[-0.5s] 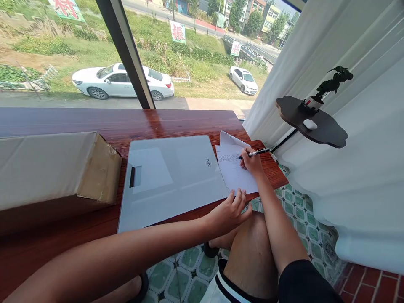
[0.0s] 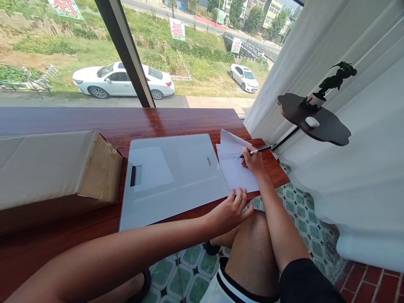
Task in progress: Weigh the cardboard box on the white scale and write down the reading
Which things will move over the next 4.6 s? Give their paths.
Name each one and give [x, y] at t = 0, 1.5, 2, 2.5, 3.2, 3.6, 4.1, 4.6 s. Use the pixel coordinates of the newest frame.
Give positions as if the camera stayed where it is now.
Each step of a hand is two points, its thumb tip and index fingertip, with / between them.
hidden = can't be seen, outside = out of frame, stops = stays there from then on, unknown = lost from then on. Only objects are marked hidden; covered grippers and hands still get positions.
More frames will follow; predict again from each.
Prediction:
black pen: [256, 151] [222, 158] [223, 156] stops
brown cardboard box: [54, 178] [54, 178] [54, 178] [54, 178] [54, 178] [27, 183] [23, 183] outside
left hand: [243, 211]/[250, 203] [235, 226]/[242, 215] [178, 221]/[192, 209] [7, 201]/[19, 174] outside outside outside outside
right hand: [241, 149]/[244, 156] [228, 149]/[222, 145] [223, 146]/[219, 143] [174, 159]/[178, 163] [97, 175]/[124, 153] [76, 196]/[103, 166] [67, 196]/[88, 168] [53, 201]/[70, 164]

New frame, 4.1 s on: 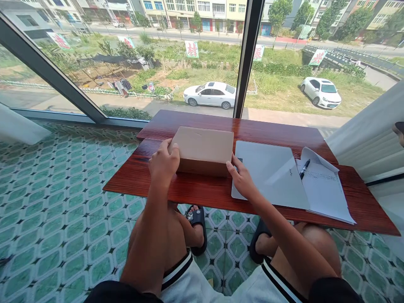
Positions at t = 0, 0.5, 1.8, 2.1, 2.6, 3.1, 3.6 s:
brown cardboard box: [202, 150] [200, 146] [258, 144] [276, 148] [285, 155] [283, 157] [280, 157]
left hand: [175, 145]/[172, 141] [173, 142]/[165, 134] [221, 151]/[219, 135] [240, 151]/[238, 136] [253, 155]/[252, 143] [253, 157]/[251, 145] [252, 159]/[248, 147]
right hand: [227, 162]/[226, 151] [229, 162]/[227, 147] [307, 146]/[290, 152] [325, 145]/[315, 160] [327, 147]/[321, 160] [320, 148]/[313, 157] [315, 151]/[310, 158]

